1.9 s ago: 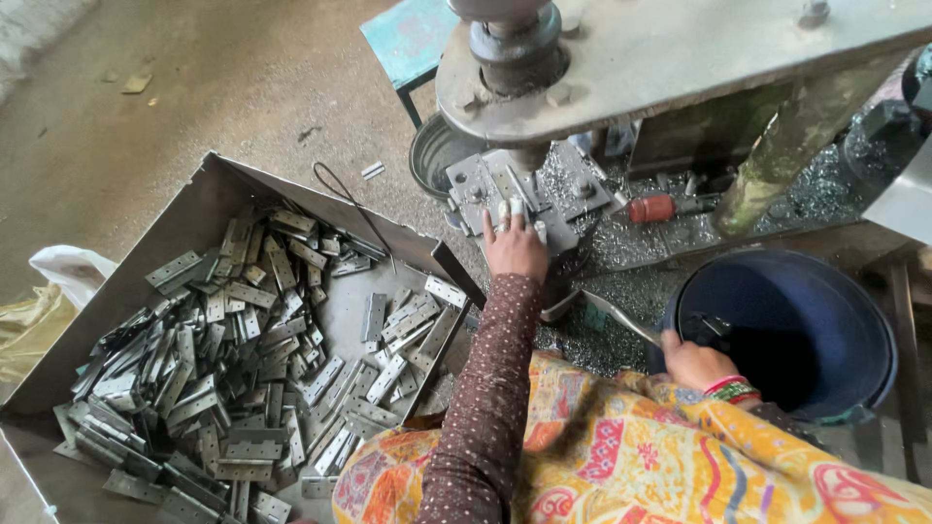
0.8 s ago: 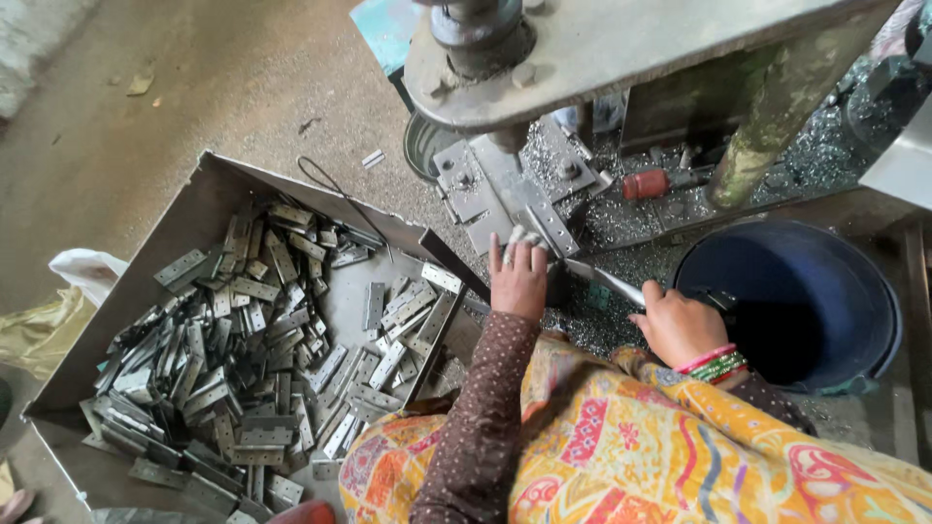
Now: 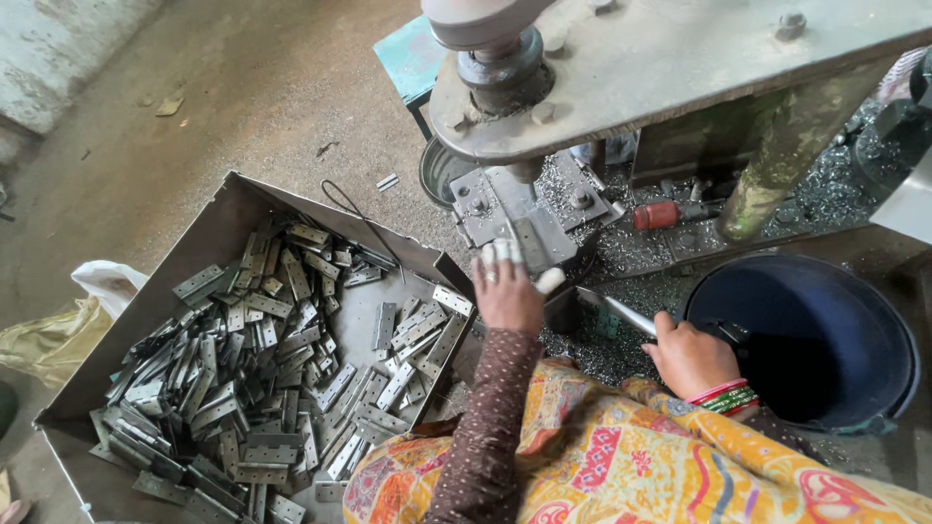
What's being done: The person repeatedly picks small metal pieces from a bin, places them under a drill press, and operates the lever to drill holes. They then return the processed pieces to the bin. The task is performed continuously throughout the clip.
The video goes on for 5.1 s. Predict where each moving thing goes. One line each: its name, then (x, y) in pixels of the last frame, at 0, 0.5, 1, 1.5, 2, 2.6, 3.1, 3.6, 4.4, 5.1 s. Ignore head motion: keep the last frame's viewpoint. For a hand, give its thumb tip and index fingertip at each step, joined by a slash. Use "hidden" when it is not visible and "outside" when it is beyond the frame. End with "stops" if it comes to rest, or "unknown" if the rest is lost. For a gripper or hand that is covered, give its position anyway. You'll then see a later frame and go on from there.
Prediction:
steel hinge: (521, 247) (530, 222) (526, 212) (521, 207) (508, 187) stops
steel hinge: hidden hidden hidden hidden hidden hidden (427, 309) (407, 306) (540, 234) (527, 222)
left hand: (539, 278)/(510, 244) (544, 249)/(535, 242) (541, 240)/(533, 234) (535, 242)/(528, 237) (535, 238)/(529, 232) (465, 304)/(449, 296) (426, 315)/(429, 304) (406, 329)/(396, 310) (557, 274)/(544, 258) (542, 252)/(536, 245)
right hand: (645, 344)/(669, 331) (664, 376)/(671, 352) (670, 357)/(677, 339) (661, 369)/(681, 348) (656, 364)/(678, 340) (653, 354)/(681, 334) (651, 344)/(680, 327) (648, 344)/(674, 328) (647, 349)/(667, 332) (671, 361)/(678, 340)

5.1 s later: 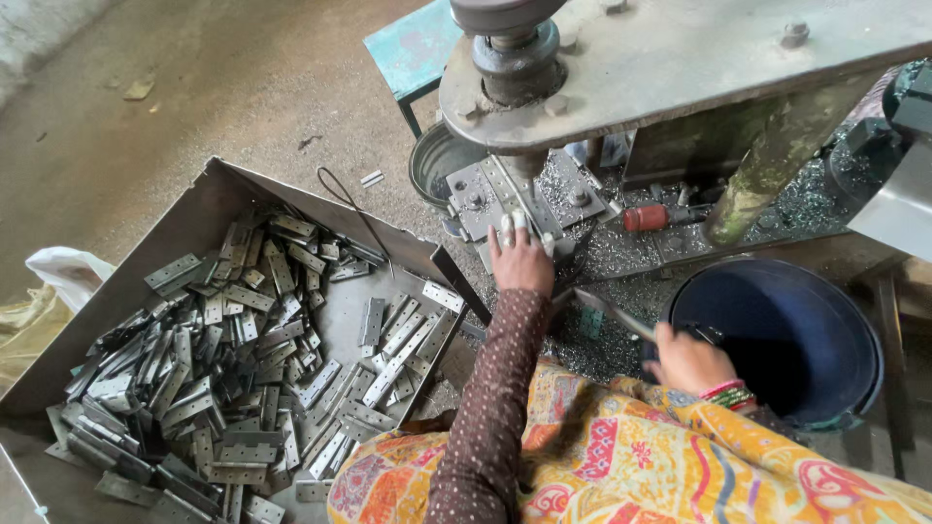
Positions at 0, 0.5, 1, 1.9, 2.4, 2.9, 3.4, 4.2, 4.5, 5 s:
steel hinge: (526, 217) (517, 209) (513, 195) (553, 237) (525, 223) (536, 239) (530, 216) (526, 207) (511, 191) (507, 183)
left hand: (541, 248)/(533, 241) (535, 245)/(529, 234) (531, 230)/(524, 221) (551, 281)/(550, 258) (539, 225)/(536, 211) (552, 284)/(524, 256) (541, 243)/(532, 233) (537, 243)/(532, 236) (534, 234)/(527, 233) (532, 226)/(527, 220)
right hand: (662, 360)/(668, 340) (657, 369)/(671, 352) (651, 369)/(666, 344) (641, 334)/(665, 321) (639, 337)/(662, 326) (640, 336)/(663, 326) (660, 370)/(663, 347) (662, 357)/(669, 350) (659, 369)/(663, 355) (652, 377)/(666, 348)

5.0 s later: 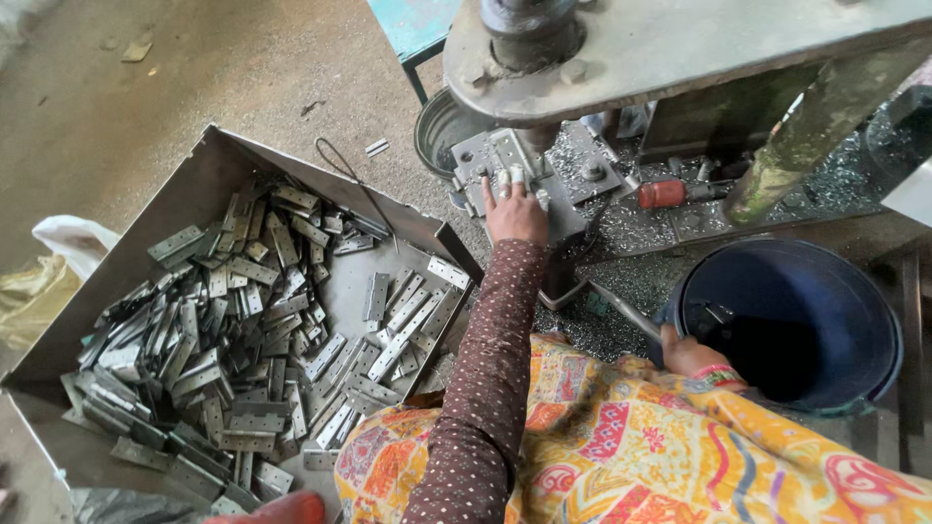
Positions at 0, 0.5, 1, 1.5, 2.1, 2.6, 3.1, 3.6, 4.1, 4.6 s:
metal drill press lever: (623, 307) (633, 286) (626, 282) (620, 288) (623, 285) (619, 299) (621, 298) (626, 303) (622, 306) (621, 297)
steel hinge: (514, 156) (522, 149) (522, 149) (522, 149) (520, 155) (511, 140) (505, 131) hidden hidden hidden
steel hinge: hidden hidden (391, 306) (499, 208) (544, 203) (536, 186) (528, 173) (525, 173) (516, 165) (515, 155)
left hand: (540, 202)/(534, 196) (443, 290)/(421, 278) (406, 311)/(404, 308) (511, 238)/(509, 221) (561, 231)/(547, 214) (552, 226)/(542, 229) (543, 209)/(538, 216) (538, 208)/(530, 193) (535, 215)/(531, 213) (530, 197)/(528, 201)
right hand: (656, 360)/(671, 331) (660, 336)/(693, 322) (653, 328)/(681, 313) (645, 336)/(670, 319) (646, 327)/(673, 313) (665, 354)/(671, 335) (664, 343)/(674, 331) (659, 354)/(681, 327) (662, 350)/(674, 332) (654, 358)/(676, 330)

